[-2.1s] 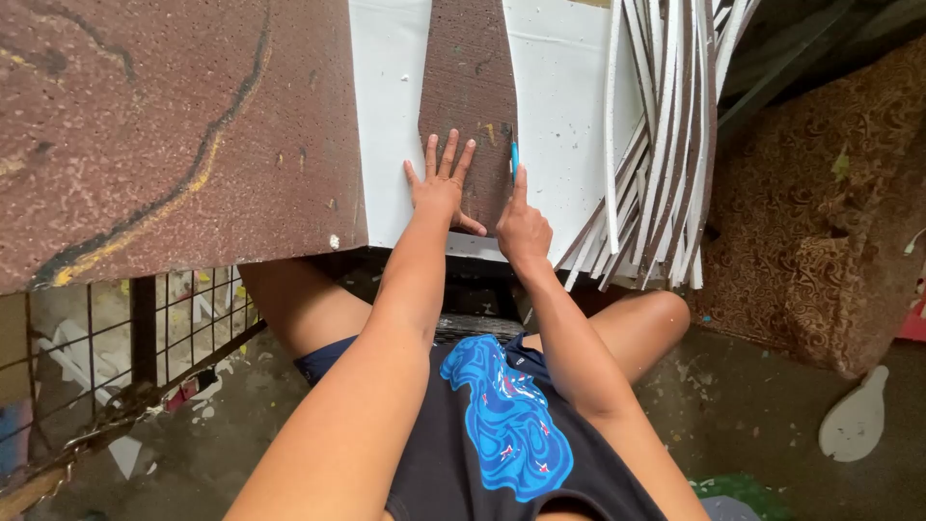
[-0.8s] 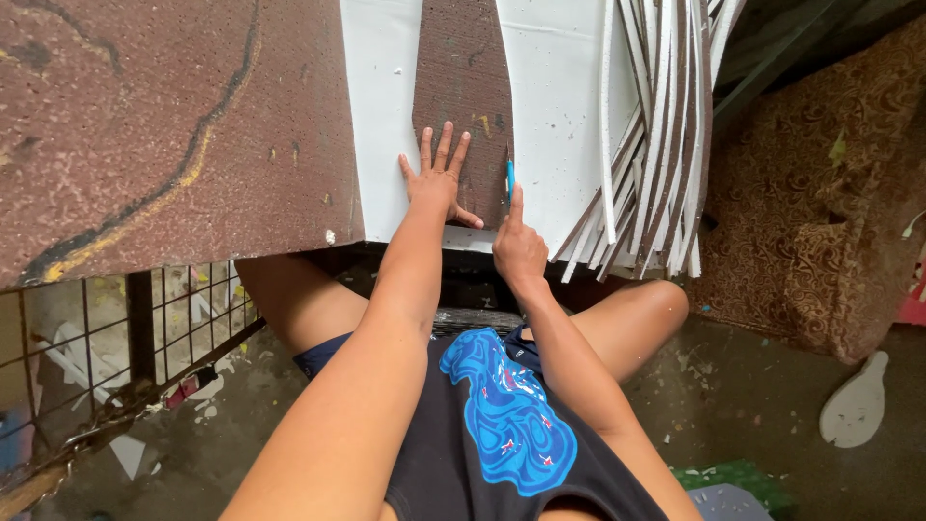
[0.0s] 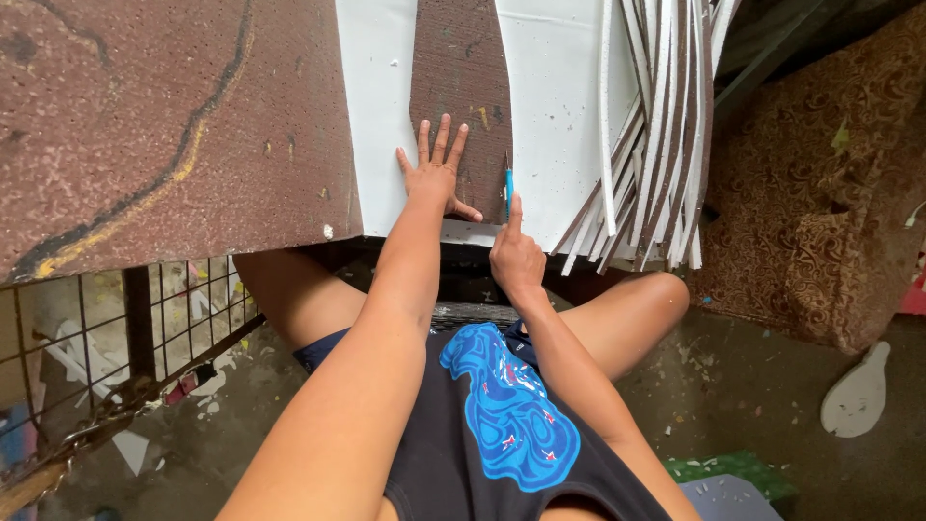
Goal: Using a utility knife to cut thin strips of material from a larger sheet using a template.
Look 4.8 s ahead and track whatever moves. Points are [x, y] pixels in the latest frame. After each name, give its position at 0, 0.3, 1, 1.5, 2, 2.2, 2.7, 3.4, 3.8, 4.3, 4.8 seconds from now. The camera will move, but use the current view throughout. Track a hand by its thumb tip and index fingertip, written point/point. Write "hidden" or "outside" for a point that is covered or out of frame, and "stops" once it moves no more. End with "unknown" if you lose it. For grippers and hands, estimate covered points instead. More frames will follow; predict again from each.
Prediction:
blue utility knife: [509, 184] [508, 191] [508, 210] [506, 222] [503, 236] [502, 242] [502, 257] [535, 186] [528, 155] [533, 199] [545, 205]
brown tapered sheet piece: [460, 81] [461, 81] [461, 82] [463, 82] [461, 84] [463, 86] [463, 88] [460, 79] [458, 89] [458, 143] [465, 163]
left hand: [480, 221]/[463, 129] [480, 221]/[463, 128] [480, 221]/[464, 128] [481, 221]/[464, 128] [482, 221]/[464, 127] [482, 221]/[464, 127] [482, 222]/[464, 127] [485, 213]/[466, 130] [482, 200]/[448, 150] [464, 238]/[435, 196] [463, 233]/[436, 181]
right hand: [504, 230]/[515, 193] [503, 237]/[515, 198] [500, 254]/[514, 216] [498, 265]/[514, 228] [493, 278]/[513, 243] [495, 286]/[513, 250] [495, 297]/[513, 261] [534, 219]/[534, 209] [527, 187]/[526, 176] [532, 229]/[532, 221] [540, 234]/[542, 224]

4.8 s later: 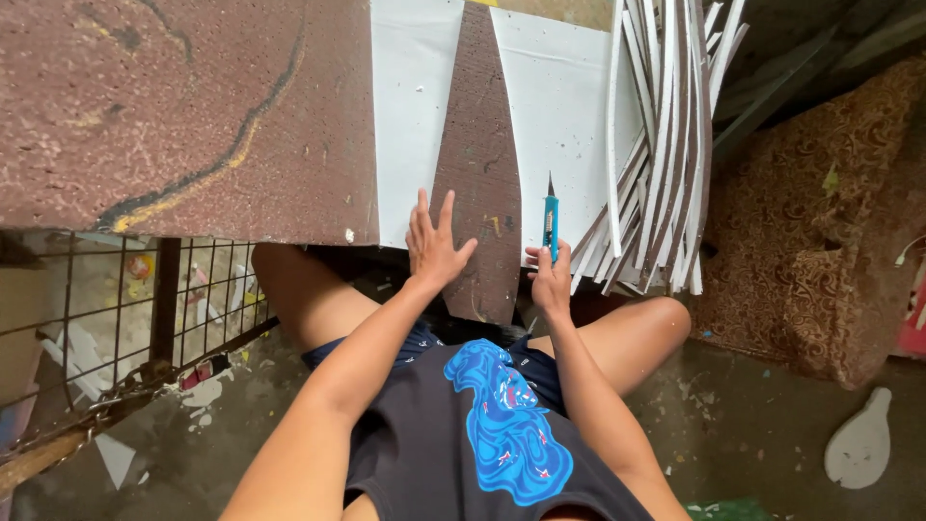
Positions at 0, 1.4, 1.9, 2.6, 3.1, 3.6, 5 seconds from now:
blue utility knife: [551, 221] [505, 37] [504, 40] [499, 28] [500, 42] [503, 54] [507, 80]
left hand: [473, 243]/[451, 193] [492, 235]/[460, 150] stops
right hand: [546, 248]/[548, 239] [506, 71]/[508, 57] [506, 72]/[510, 57] [507, 76]/[505, 37] [509, 91]/[509, 53] [509, 98]/[511, 64] [509, 123]/[515, 89]

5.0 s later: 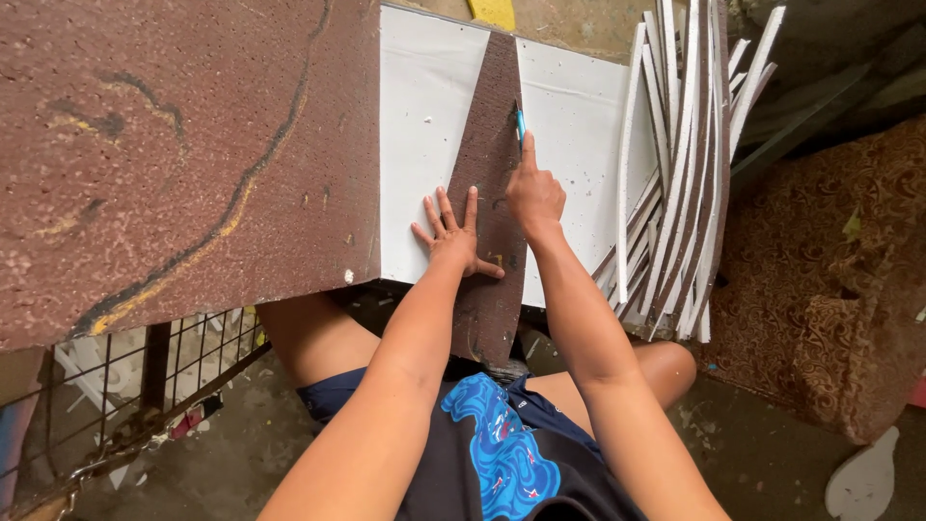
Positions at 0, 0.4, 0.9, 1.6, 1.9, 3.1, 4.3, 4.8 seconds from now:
blue utility knife: [521, 124] [520, 134] [522, 144] [524, 157] [524, 164] [526, 187] [534, 206] [532, 223]
right hand: [521, 168]/[529, 134] [521, 178]/[529, 143] [520, 190]/[529, 153] [521, 201]/[529, 166] [521, 208]/[529, 173] [524, 230]/[531, 194] [536, 240]/[537, 209] [536, 260]/[538, 228]

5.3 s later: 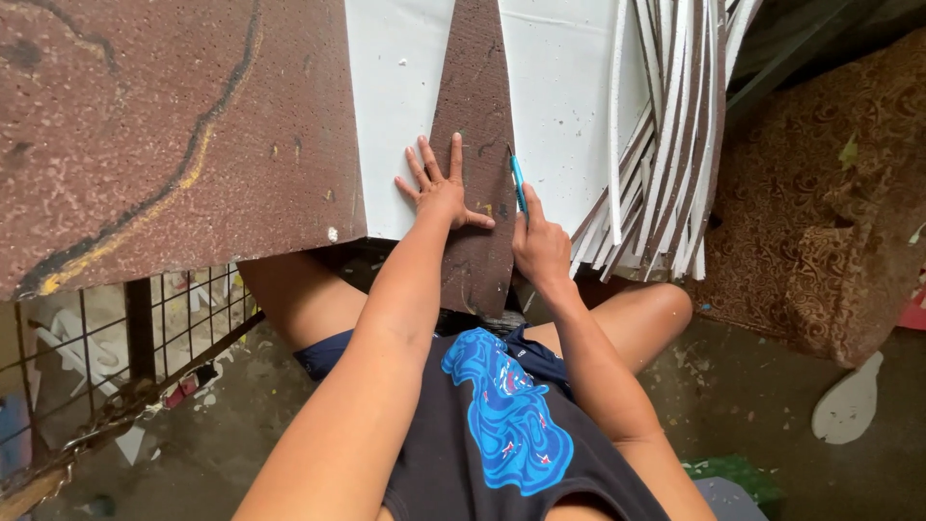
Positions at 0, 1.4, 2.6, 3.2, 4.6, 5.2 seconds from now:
blue utility knife: [518, 177] [532, 116] [531, 148] [529, 167] [526, 215] [528, 230]
brown tapered sheet piece: [475, 161] [479, 112] [480, 120] stops
left hand: [489, 228]/[453, 137] [480, 234]/[473, 147] stops
right hand: [520, 218]/[522, 184] [530, 150]/[535, 116] [530, 187]/[535, 154] [529, 205]/[537, 172] [523, 252]/[532, 220] [524, 266]/[533, 235]

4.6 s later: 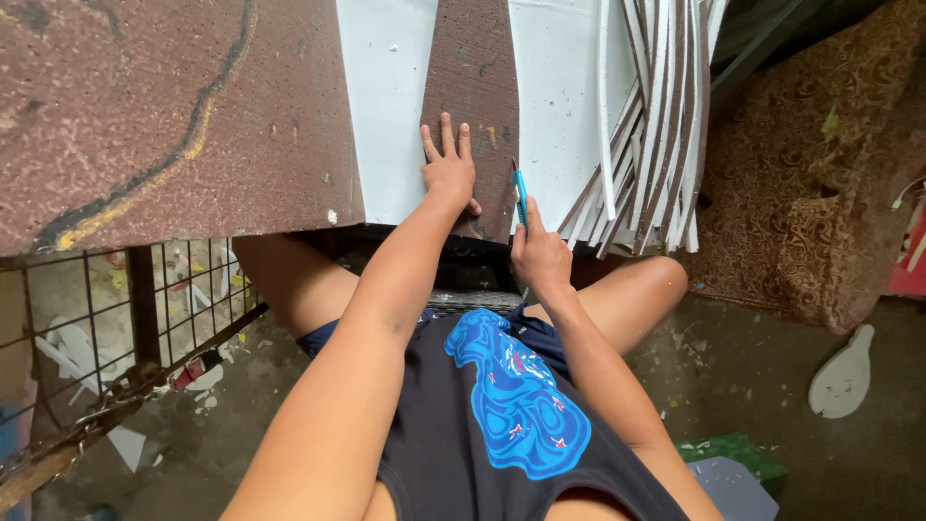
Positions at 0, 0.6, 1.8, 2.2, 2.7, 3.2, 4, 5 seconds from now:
blue utility knife: [519, 191] [521, 206] [517, 235] [514, 250] [512, 266] [578, 242] [546, 117] [532, 226]
brown tapered sheet piece: [472, 100] [472, 102] [473, 106] [473, 107] [476, 106] [472, 103] [465, 78] [470, 77]
left hand: [479, 215]/[463, 128] [477, 215]/[462, 129] [480, 208]/[462, 124] [480, 208]/[462, 123] [480, 208]/[464, 122] [483, 201]/[462, 122] [466, 164]/[440, 121] [485, 208]/[465, 143]
right hand: [517, 228]/[525, 197] [519, 241]/[527, 211] [518, 267]/[527, 235] [515, 282]/[526, 251] [512, 298]/[523, 266] [579, 273]/[592, 240] [547, 154]/[541, 147] [531, 251]/[542, 224]

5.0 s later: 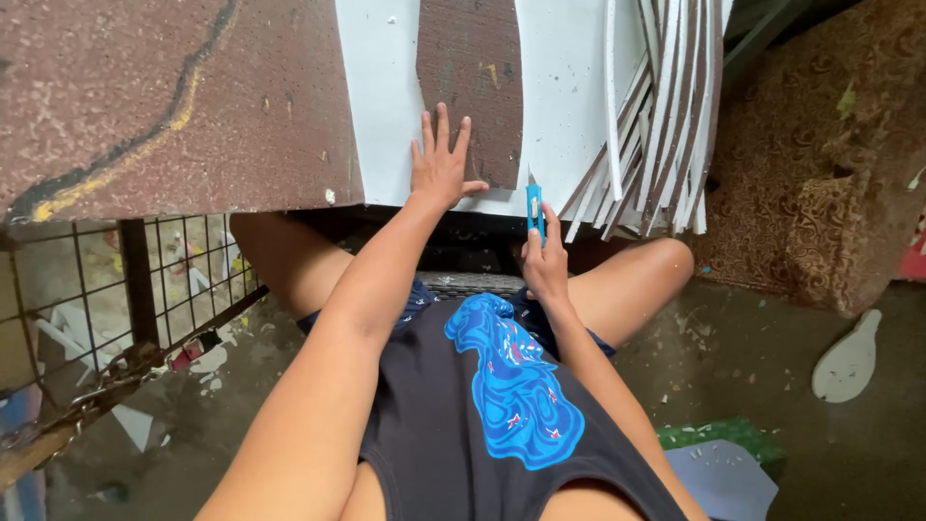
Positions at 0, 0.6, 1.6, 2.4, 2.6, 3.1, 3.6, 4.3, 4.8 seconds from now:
blue utility knife: [534, 207] [529, 165] [520, 181] [506, 238] [524, 251] [535, 143] [542, 151] [743, 135] [722, 122]
left hand: [486, 189]/[466, 121] [487, 191]/[467, 121] [491, 185]/[467, 115] [486, 183]/[467, 115] [492, 174]/[466, 115] [463, 139]/[443, 83] [463, 140]/[449, 95] [544, 157]/[532, 118] [631, 156]/[614, 132]
right hand: [533, 232]/[545, 205] [531, 193]/[538, 166] [516, 212]/[528, 180] [501, 269]/[516, 235] [523, 276]/[535, 246] [546, 168]/[542, 168] [537, 174]/[544, 181] [700, 140]/[703, 164] [688, 129]/[703, 158]

